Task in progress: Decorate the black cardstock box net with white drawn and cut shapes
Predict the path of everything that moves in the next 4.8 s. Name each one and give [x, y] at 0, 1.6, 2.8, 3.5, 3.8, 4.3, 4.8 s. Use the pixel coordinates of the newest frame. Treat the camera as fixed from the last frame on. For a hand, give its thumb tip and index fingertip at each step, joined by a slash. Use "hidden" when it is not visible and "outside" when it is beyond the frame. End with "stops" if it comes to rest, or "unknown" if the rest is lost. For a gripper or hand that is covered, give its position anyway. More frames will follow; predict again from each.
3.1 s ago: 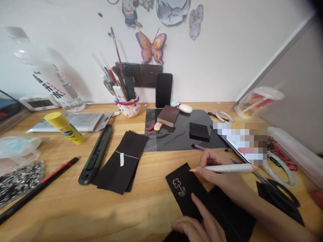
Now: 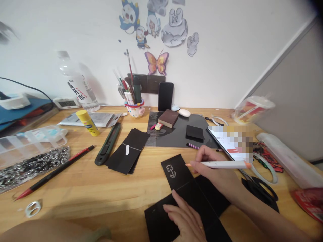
white marker with orange ends: [219, 165] [205, 158] [204, 168] [207, 171] [207, 171] [208, 168] [204, 169]
black cardstock box net: [191, 205] [187, 198] stops
right hand: [192, 162]/[200, 166] [184, 154]/[191, 161] [183, 163]/[190, 167] [185, 165]/[193, 169] [186, 166]/[194, 169] [186, 164]/[193, 168] [182, 164]/[190, 168]

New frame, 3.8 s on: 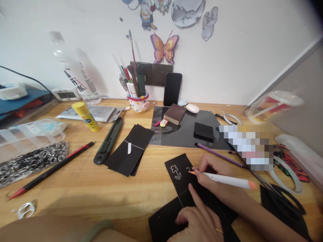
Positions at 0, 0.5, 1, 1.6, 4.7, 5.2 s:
white marker with orange ends: [223, 179] [224, 176] [218, 177] [219, 178] [322, 207] [284, 197]
black cardstock box net: [195, 206] [195, 206] [195, 206] [195, 206] hidden [209, 213]
left hand: [214, 217]/[196, 203] [208, 217]/[196, 198] [209, 218]/[198, 197] [194, 216]/[183, 184] unknown
right hand: [196, 170]/[206, 175] [196, 168]/[205, 174] [192, 167]/[200, 173] [193, 170]/[200, 176] [261, 168]/[256, 175] [253, 175]/[247, 170]

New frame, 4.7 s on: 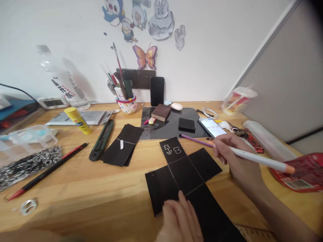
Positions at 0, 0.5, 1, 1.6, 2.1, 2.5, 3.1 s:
white marker with orange ends: [247, 155] [237, 160] outside [280, 219] [231, 165] [226, 164] [297, 166]
black cardstock box net: hidden [190, 184] [191, 184] [193, 189] [187, 183] [185, 180] [196, 191]
right hand: [217, 140]/[216, 146] [218, 149]/[216, 147] outside/[244, 237] [229, 193]/[234, 191] [210, 159]/[209, 152] [205, 159]/[207, 155] [270, 143]/[235, 146]

